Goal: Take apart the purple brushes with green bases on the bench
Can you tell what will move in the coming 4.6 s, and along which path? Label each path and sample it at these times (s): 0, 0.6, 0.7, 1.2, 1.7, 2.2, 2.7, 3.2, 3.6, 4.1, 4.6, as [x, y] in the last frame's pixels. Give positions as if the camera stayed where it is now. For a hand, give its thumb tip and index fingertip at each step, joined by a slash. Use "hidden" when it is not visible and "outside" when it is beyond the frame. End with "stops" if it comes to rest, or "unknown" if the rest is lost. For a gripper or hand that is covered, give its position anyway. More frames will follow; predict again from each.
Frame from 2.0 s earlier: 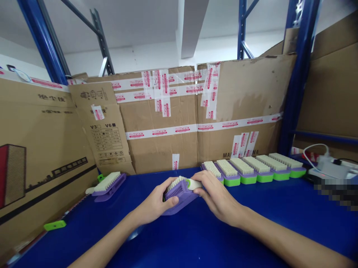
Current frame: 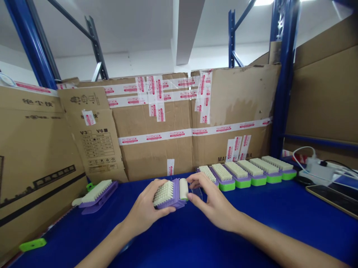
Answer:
purple scrub brush with green base: [168, 194] [171, 200] [171, 199] [177, 200] [179, 200] [181, 200] [188, 201] [196, 213] [195, 215] [194, 219] [195, 222]
white roller with green ends: [183, 189] [189, 195] [189, 194] [191, 184] [192, 181] [193, 179] [197, 177] [193, 185] [192, 187] [190, 191] [190, 190]
left hand: [173, 206]/[167, 183] [174, 207]/[171, 183] [174, 206]/[172, 183] [178, 217]/[175, 182] [181, 223]/[176, 181] [180, 221]/[176, 179] [186, 217]/[181, 179] [194, 214]/[183, 183] [193, 217]/[180, 187] [195, 218]/[181, 190] [194, 217]/[180, 198]
right hand: [189, 194]/[187, 183] [184, 201]/[196, 202] [185, 198]/[196, 201] [192, 190]/[190, 188] [194, 184]/[191, 185] [196, 182]/[192, 183] [201, 179]/[197, 180] [198, 185]/[193, 185] [197, 185]/[191, 184] [194, 190]/[188, 187] [187, 197]/[188, 190]

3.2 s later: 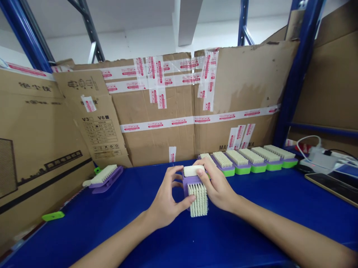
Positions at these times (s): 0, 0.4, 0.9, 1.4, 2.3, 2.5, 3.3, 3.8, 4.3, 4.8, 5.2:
purple scrub brush with green base: [196, 195] [195, 196] [194, 200] [195, 202] [193, 199] [194, 199] [194, 201] [193, 206] [196, 205] stops
white roller with green ends: [194, 170] [193, 172] [191, 175] [191, 174] [192, 172] [192, 173] [192, 177] [188, 179] [192, 178] stops
left hand: [195, 196]/[184, 168] [193, 198]/[181, 172] [195, 199]/[182, 174] [194, 198]/[181, 181] [187, 191]/[183, 171] [183, 188]/[182, 173] [184, 189]/[182, 178] [181, 190]/[181, 184] [190, 192]/[184, 182] [191, 194]/[183, 183] [191, 192]/[181, 184]
right hand: [199, 170]/[194, 171] [198, 170]/[192, 169] [195, 175]/[189, 172] [188, 180]/[189, 175] [193, 177]/[189, 167] [194, 172]/[191, 172] [193, 184]/[187, 171] [190, 187]/[184, 176] [187, 185]/[185, 177] stops

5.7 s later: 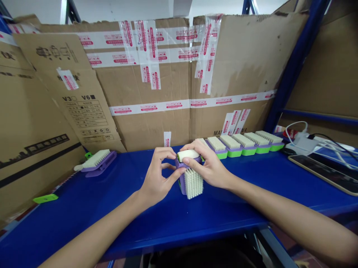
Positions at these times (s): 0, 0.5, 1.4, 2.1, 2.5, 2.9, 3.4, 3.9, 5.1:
purple scrub brush with green base: [191, 179] [192, 177] [191, 175] [187, 177] [184, 176] [178, 170] [173, 164] stops
white roller with green ends: [188, 156] [190, 153] [197, 140] [197, 142] [196, 144] [194, 148] [185, 160] [186, 160] [188, 163]
left hand: [183, 169]/[175, 158] [182, 167]/[180, 153] [179, 168]/[181, 157] [174, 166]/[185, 162] [173, 162]/[178, 163] [169, 155]/[173, 157] [163, 149]/[169, 149] [178, 166]/[169, 145] [180, 168]/[168, 147]
right hand: [183, 159]/[180, 152] [186, 156]/[183, 151] [196, 145]/[197, 132] [195, 147]/[199, 133] [194, 148]/[196, 133] [192, 150]/[189, 139] [185, 163]/[183, 155] [186, 162]/[186, 155] [188, 166]/[185, 160]

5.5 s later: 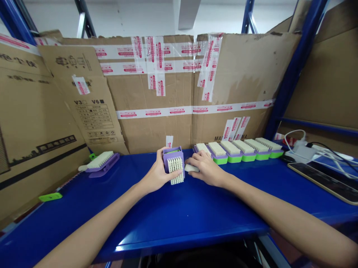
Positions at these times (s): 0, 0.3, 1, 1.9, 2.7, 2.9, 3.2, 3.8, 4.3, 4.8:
left hand: [181, 171]/[171, 150] [181, 172]/[171, 150] [180, 170]/[170, 149] [177, 165]/[165, 146] [180, 168]/[171, 147] [179, 166]/[172, 147] [179, 165]/[174, 146] [182, 169]/[175, 150] stops
right hand: [190, 172]/[186, 164] [192, 172]/[186, 163] [193, 174]/[186, 164] [192, 164]/[192, 163] [192, 161]/[189, 160] [189, 161]/[188, 160] [188, 161]/[186, 154] [188, 163]/[188, 164] [186, 166]/[185, 165] [188, 164]/[186, 166]

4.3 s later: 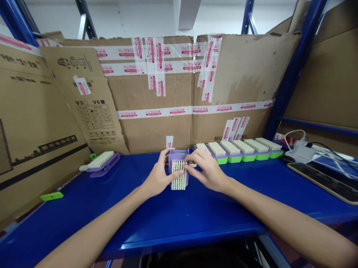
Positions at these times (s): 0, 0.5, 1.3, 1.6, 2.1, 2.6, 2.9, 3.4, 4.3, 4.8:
left hand: [183, 171]/[175, 150] [183, 171]/[175, 149] [181, 170]/[174, 150] [182, 171]/[175, 150] [179, 165]/[173, 150] [174, 156]/[168, 150] [176, 159]/[166, 154] [176, 162]/[171, 152] [187, 184]/[184, 157] [181, 166]/[184, 166]
right hand: [186, 166]/[185, 165] [187, 164]/[186, 165] [185, 169]/[184, 169] [185, 171]/[185, 173] [183, 178]/[187, 182] [181, 187]/[192, 191] [182, 181]/[191, 187] [181, 175]/[195, 178] [182, 172]/[185, 160] [187, 163]/[188, 158]

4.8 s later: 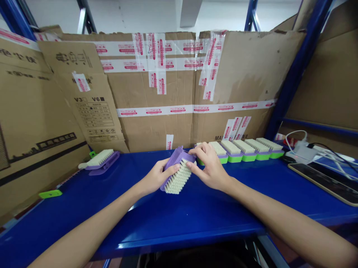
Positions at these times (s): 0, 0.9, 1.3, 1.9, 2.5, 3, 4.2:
purple scrub brush with green base: [178, 172] [184, 171] [181, 170] [182, 173] [184, 168] [182, 167] [179, 165]
left hand: [181, 165]/[184, 165] [187, 181]/[183, 158] [185, 176]/[184, 157] [186, 175]/[183, 157] [184, 183]/[179, 156] [178, 177]/[181, 154] [177, 174]/[178, 153]
right hand: [187, 162]/[188, 157] [186, 166]/[191, 157] [186, 165]/[188, 154] [184, 167]/[185, 154] [182, 178]/[190, 162] [181, 181]/[191, 163] [182, 174]/[192, 167]

